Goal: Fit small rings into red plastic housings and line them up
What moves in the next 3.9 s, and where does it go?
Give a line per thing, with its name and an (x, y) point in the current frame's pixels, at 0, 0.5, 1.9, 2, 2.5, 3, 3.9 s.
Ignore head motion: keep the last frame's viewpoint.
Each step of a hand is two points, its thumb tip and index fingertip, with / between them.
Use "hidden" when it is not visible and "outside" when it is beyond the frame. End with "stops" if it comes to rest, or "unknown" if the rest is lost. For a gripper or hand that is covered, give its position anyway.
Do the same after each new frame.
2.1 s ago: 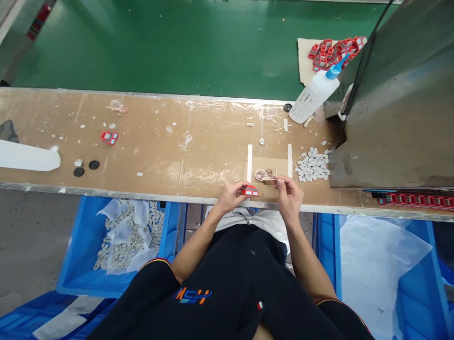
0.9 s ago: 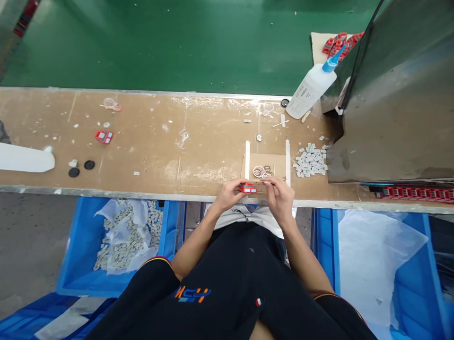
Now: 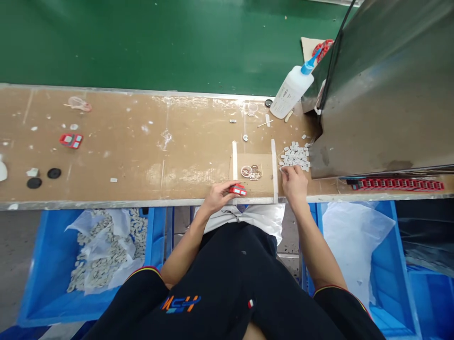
red plastic housing: (238, 190) (236, 194) (236, 196) (235, 198) (240, 193) (239, 190) (281, 211)
left hand: (238, 195)/(240, 184) (236, 199)/(240, 184) (237, 199)/(239, 195) (238, 200)/(238, 195) (237, 197)/(237, 197) (239, 199)/(242, 186) (237, 198)/(240, 186)
right hand: (283, 173)/(278, 171) (281, 171)/(278, 172) (239, 197)/(238, 193) (239, 197)/(238, 190) (236, 197)/(236, 191) (242, 194)/(242, 190) (288, 213)/(285, 216)

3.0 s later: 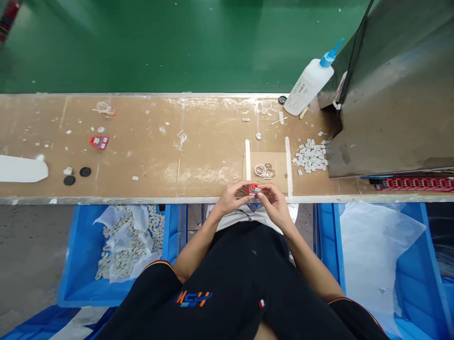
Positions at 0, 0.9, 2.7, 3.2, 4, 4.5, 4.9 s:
red plastic housing: (254, 189) (297, 211) hidden hidden hidden hidden hidden
red plastic housing: hidden hidden hidden hidden (211, 159) (221, 173) (240, 189)
left hand: (253, 198)/(256, 185) (252, 197)/(254, 184) (253, 180)/(246, 176) (254, 182)/(251, 179) (203, 174)/(207, 173) (218, 180)/(216, 166) (249, 195)/(247, 182)
right hand: (258, 193)/(257, 188) (305, 213)/(301, 216) unknown

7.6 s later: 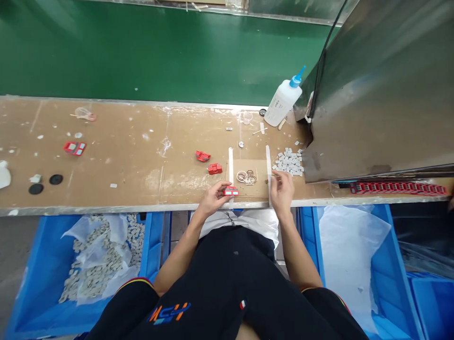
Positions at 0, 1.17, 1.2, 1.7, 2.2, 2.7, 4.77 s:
red plastic housing: (230, 192) (240, 202) (240, 202) (238, 203) (240, 200) (244, 200) hidden
red plastic housing: (215, 169) (215, 169) (215, 169) (215, 169) (215, 169) (215, 169) (224, 181)
left hand: (233, 197)/(232, 187) (242, 207)/(244, 197) (242, 207)/(244, 197) (239, 207)/(242, 200) (243, 209)/(241, 200) (242, 203)/(242, 204) (229, 187)/(225, 179)
right hand: (271, 177)/(268, 173) (246, 198)/(244, 198) (245, 198)/(244, 197) (245, 201)/(242, 205) (244, 203)/(242, 194) (245, 204)/(241, 194) (308, 206)/(310, 207)

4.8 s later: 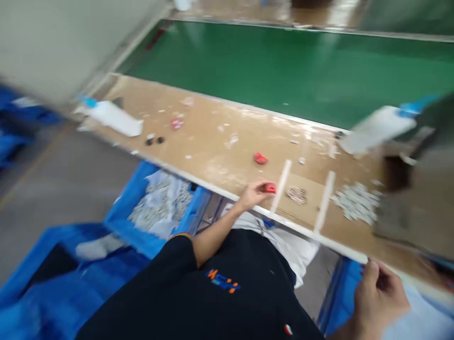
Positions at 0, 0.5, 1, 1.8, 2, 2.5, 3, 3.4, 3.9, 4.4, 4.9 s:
red plastic housing: (269, 188) (265, 194) (270, 201) (276, 198) stops
thin applicator stick: hidden hidden hidden (301, 191) (303, 194) (287, 197) (287, 197) (304, 194) hidden hidden hidden
left hand: (278, 196)/(275, 187) (270, 199)/(267, 195) (275, 214)/(277, 201) (275, 204)/(280, 196) (275, 204)/(279, 198) (275, 203)/(279, 199) (275, 203)/(279, 198) (275, 203)/(278, 197) (277, 204)/(278, 197) (277, 203)/(278, 197) (274, 205)/(281, 195)

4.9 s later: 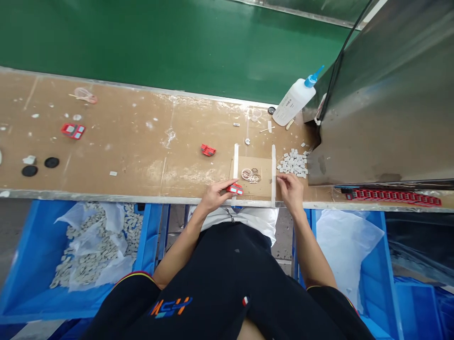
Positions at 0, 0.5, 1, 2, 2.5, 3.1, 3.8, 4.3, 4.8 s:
red plastic housing: (235, 189) (235, 195) (233, 196) (242, 195) (238, 203) (310, 215) hidden hidden hidden
red plastic housing: (208, 150) (208, 150) (208, 150) (208, 150) (208, 150) (208, 150) (207, 155) (220, 173) (224, 180)
left hand: (234, 193)/(238, 182) (233, 198)/(239, 191) (233, 198)/(238, 194) (244, 200)/(247, 191) (243, 211)/(248, 197) (227, 176)/(226, 163) (214, 159)/(210, 155) (225, 183)/(224, 166) (218, 177)/(228, 179)
right hand: (278, 179)/(274, 179) (241, 190)/(238, 193) (239, 197)/(233, 196) (245, 200)/(245, 191) (242, 207)/(242, 208) (313, 216)/(309, 219) (356, 204)/(352, 205) (252, 182)/(251, 176) (251, 171)/(246, 176)

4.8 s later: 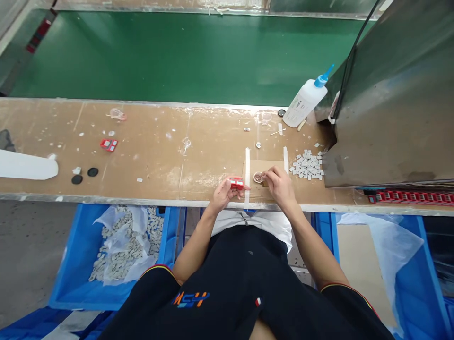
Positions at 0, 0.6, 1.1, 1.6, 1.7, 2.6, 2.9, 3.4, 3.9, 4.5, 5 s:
red plastic housing: (237, 183) (245, 191) (246, 192) (245, 192) (245, 193) (245, 191) (245, 192) (250, 199) (249, 202) (246, 199) (253, 196)
thin applicator stick: (262, 175) (267, 178) (255, 188) (253, 187) (261, 182) hidden hidden hidden hidden hidden hidden
left hand: (231, 181)/(240, 182) (250, 196)/(249, 187) (250, 197)/(251, 188) (249, 198)/(250, 188) (249, 198)/(250, 188) (249, 198)/(248, 188) (249, 199)/(249, 188) (252, 205)/(250, 196) (252, 205)/(252, 200) (250, 203)/(250, 198) (249, 199)/(251, 198)
right hand: (263, 174)/(258, 178) (269, 178)/(265, 179) (254, 187)/(249, 189) (255, 186)/(249, 189) (262, 182)/(257, 184) (291, 174)/(286, 172) (300, 177)/(293, 176) (261, 198)/(258, 196) (254, 195)/(250, 198) (249, 203)/(247, 197) (250, 199)/(249, 192)

